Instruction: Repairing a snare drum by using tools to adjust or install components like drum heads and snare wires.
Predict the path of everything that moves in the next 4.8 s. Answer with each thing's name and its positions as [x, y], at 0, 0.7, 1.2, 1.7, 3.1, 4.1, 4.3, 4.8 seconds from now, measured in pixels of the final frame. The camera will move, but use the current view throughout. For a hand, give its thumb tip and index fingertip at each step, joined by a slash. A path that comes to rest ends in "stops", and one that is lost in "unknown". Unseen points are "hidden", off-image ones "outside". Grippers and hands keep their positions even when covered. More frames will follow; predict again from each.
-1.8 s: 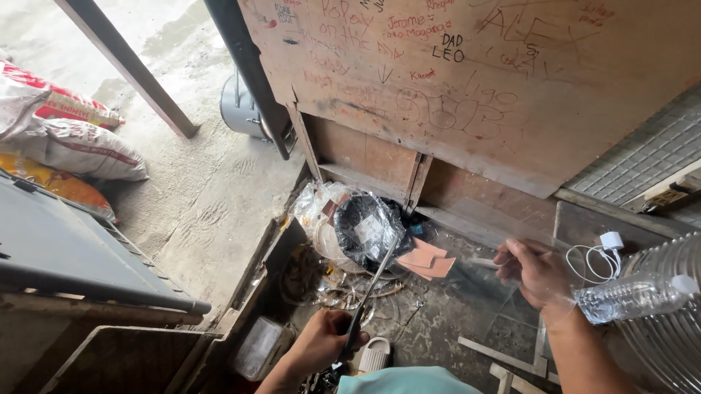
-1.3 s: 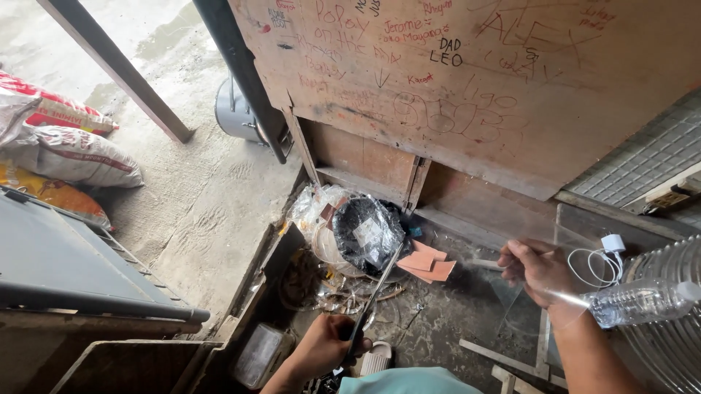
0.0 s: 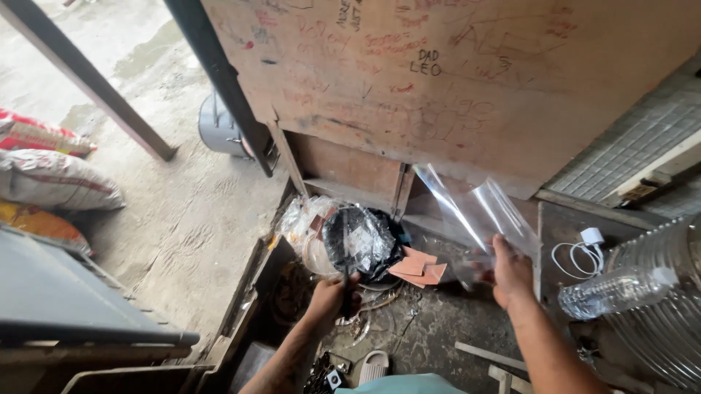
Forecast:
black-handled scissors: [347, 266] [374, 230] [350, 230] [357, 232] [403, 278] outside outside outside
clear plastic sheet: [473, 224] [451, 252] [422, 264] [402, 269] [517, 302] outside outside hidden
left hand: [359, 274]/[355, 288] [400, 262]/[395, 258] [382, 262]/[366, 256] [392, 267]/[380, 259] [416, 315]/[404, 309] outside outside outside
right hand: [498, 236]/[485, 240] [478, 268]/[460, 259] [476, 280]/[453, 309] [426, 316]/[441, 323] [499, 319]/[538, 303] outside outside unknown

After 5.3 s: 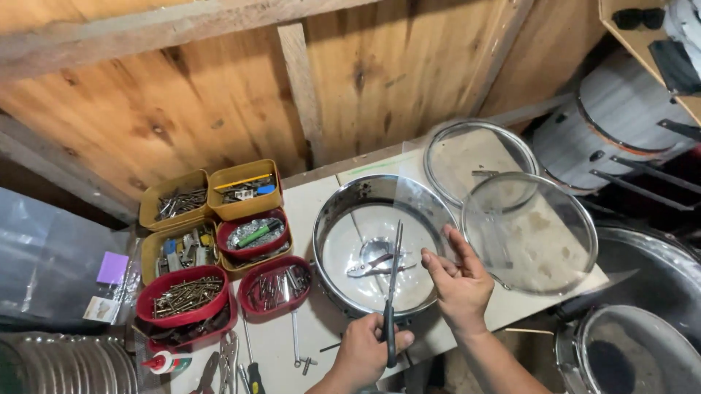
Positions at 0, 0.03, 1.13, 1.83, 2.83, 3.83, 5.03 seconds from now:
clear plastic sheet: [476, 224] [477, 226] [475, 236] [479, 234] [480, 240] [471, 247] [473, 255]
left hand: [411, 336]/[397, 337] [411, 337]/[397, 337] [409, 346]/[395, 349] [408, 345]/[394, 346] [410, 346]/[397, 353] [413, 336]/[397, 343] [417, 328]/[403, 332]
right hand: [426, 257]/[451, 232] [427, 257]/[452, 233] [426, 265]/[452, 239] [427, 264]/[452, 239] [427, 275]/[452, 249] [424, 295]/[446, 265] [423, 310]/[445, 286]

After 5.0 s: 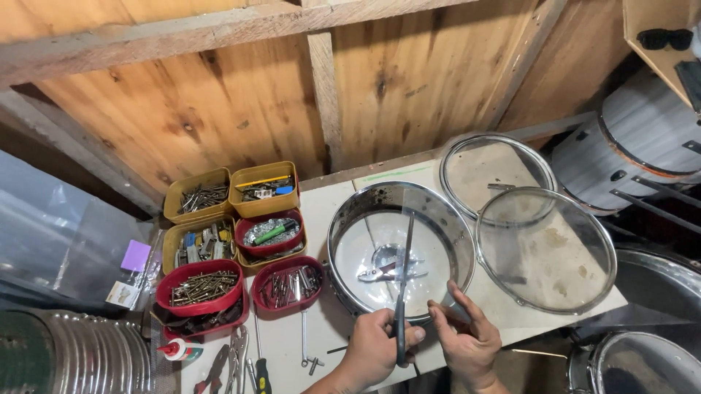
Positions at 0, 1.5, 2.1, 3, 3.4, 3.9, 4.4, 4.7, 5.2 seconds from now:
black-handled scissors: [402, 291] [408, 272] [412, 276] [405, 312] [412, 315] [413, 311] [414, 314] [415, 316] [416, 320]
clear plastic sheet: [484, 263] [489, 265] [492, 273] [511, 267] [504, 251] stops
left hand: [424, 330]/[409, 334] [430, 299]/[413, 309] [434, 294]/[415, 304] [427, 353]/[407, 346] [428, 355]/[410, 352] [428, 348]/[413, 348] [431, 350]/[416, 351] [434, 352]/[416, 356] [431, 358]/[412, 362]
right hand: [431, 315]/[454, 291] [434, 313]/[455, 292] [438, 313]/[454, 288] [458, 287]/[480, 269] [448, 273]/[470, 252] [443, 276]/[464, 255] [445, 278]/[468, 258] stops

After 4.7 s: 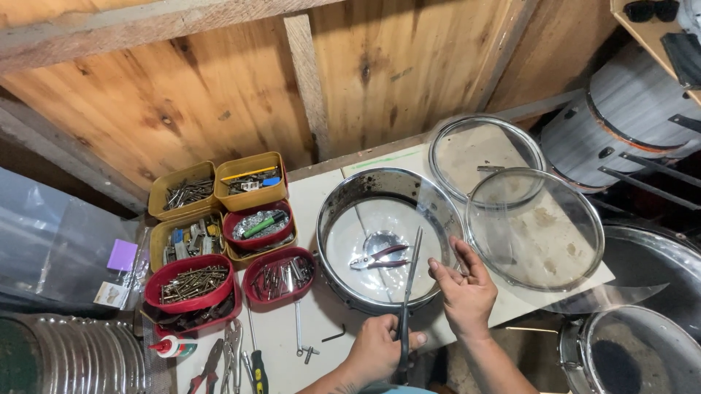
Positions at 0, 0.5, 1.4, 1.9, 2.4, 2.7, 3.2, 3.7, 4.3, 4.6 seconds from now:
black-handled scissors: [406, 301] [407, 305] [407, 306] [406, 301] [405, 296] [406, 295] [406, 288] [405, 281] [405, 276] [405, 271]
clear plastic sheet: [493, 235] [495, 235] [495, 237] [494, 239] [491, 241] [492, 239] [492, 242] [490, 248] stops
left hand: [426, 336]/[408, 340] [423, 342]/[405, 346] [424, 344]/[408, 349] [424, 339]/[410, 343] [424, 332]/[410, 336] [424, 332]/[412, 336] [427, 326]/[412, 330] [428, 318]/[412, 320] [427, 314]/[412, 317] [428, 309]/[412, 311]
right hand: [435, 264]/[457, 243] [438, 264]/[460, 243] [437, 266]/[460, 244] [433, 274]/[457, 249] [430, 277]/[451, 252] [431, 276]/[453, 252] [429, 280]/[453, 255] [428, 287]/[450, 264] [428, 291]/[450, 268] [428, 295]/[449, 272]

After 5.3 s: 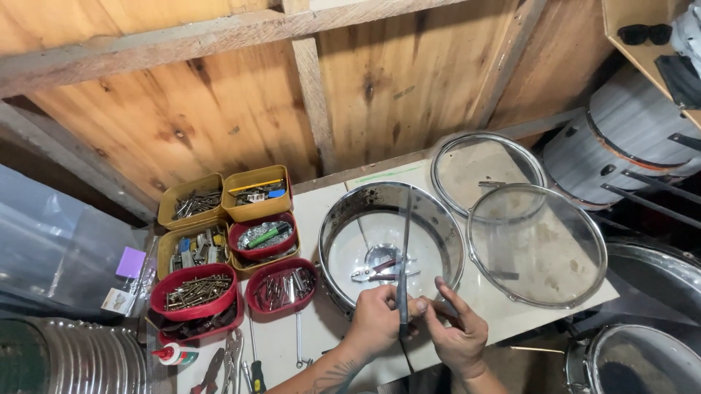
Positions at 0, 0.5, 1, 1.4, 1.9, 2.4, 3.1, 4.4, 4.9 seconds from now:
black-handled scissors: [403, 269] [408, 255] [414, 271] [430, 296] [451, 332] [480, 322] [517, 265] [518, 276] [504, 289]
clear plastic sheet: [484, 268] [483, 261] [519, 274] [590, 333] outside outside [680, 287] [627, 267] [576, 232]
left hand: [426, 302]/[409, 308] [430, 278]/[421, 290] [432, 284]/[429, 297] [431, 332]/[431, 330] [432, 366]/[427, 336] [465, 352]/[456, 327] [511, 295]/[510, 288] [513, 305]/[506, 294] [491, 309]/[491, 290]
right hand: [426, 308]/[443, 286] [427, 303]/[442, 281] [471, 309]/[483, 284] [525, 345]/[529, 320] outside outside outside [650, 282]/[650, 292] [597, 251]/[594, 254]

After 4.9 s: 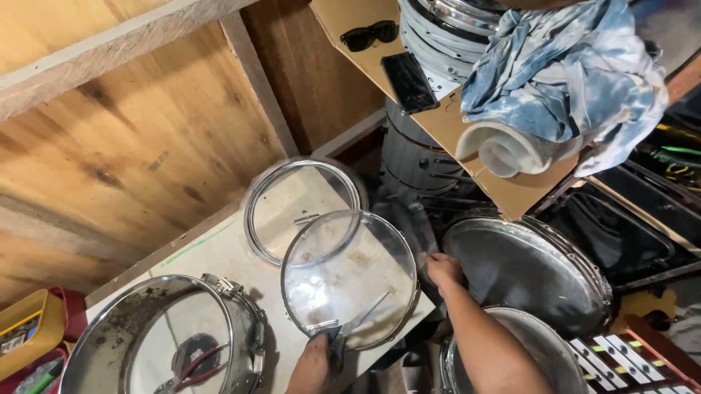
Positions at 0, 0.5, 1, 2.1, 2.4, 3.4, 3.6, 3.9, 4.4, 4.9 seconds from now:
black-handled scissors: [344, 329] [343, 332] [335, 337] [518, 342] [495, 322] [437, 312] [418, 323] [411, 326] [403, 332] [380, 334]
clear plastic sheet: [405, 239] [424, 246] [490, 288] outside outside outside outside [524, 388] [518, 387] outside
left hand: [332, 358]/[330, 336] [322, 352]/[323, 348] [321, 362]/[318, 351] [506, 379]/[503, 363] [508, 357]/[500, 348] [445, 347]/[427, 340] [426, 361]/[412, 347] [416, 368]/[406, 355] [414, 366]/[400, 358] [395, 369]/[379, 359]
right hand: [425, 254]/[427, 256] [451, 265]/[450, 264] [526, 292]/[519, 296] outside outside outside outside outside outside [424, 355]/[428, 339]

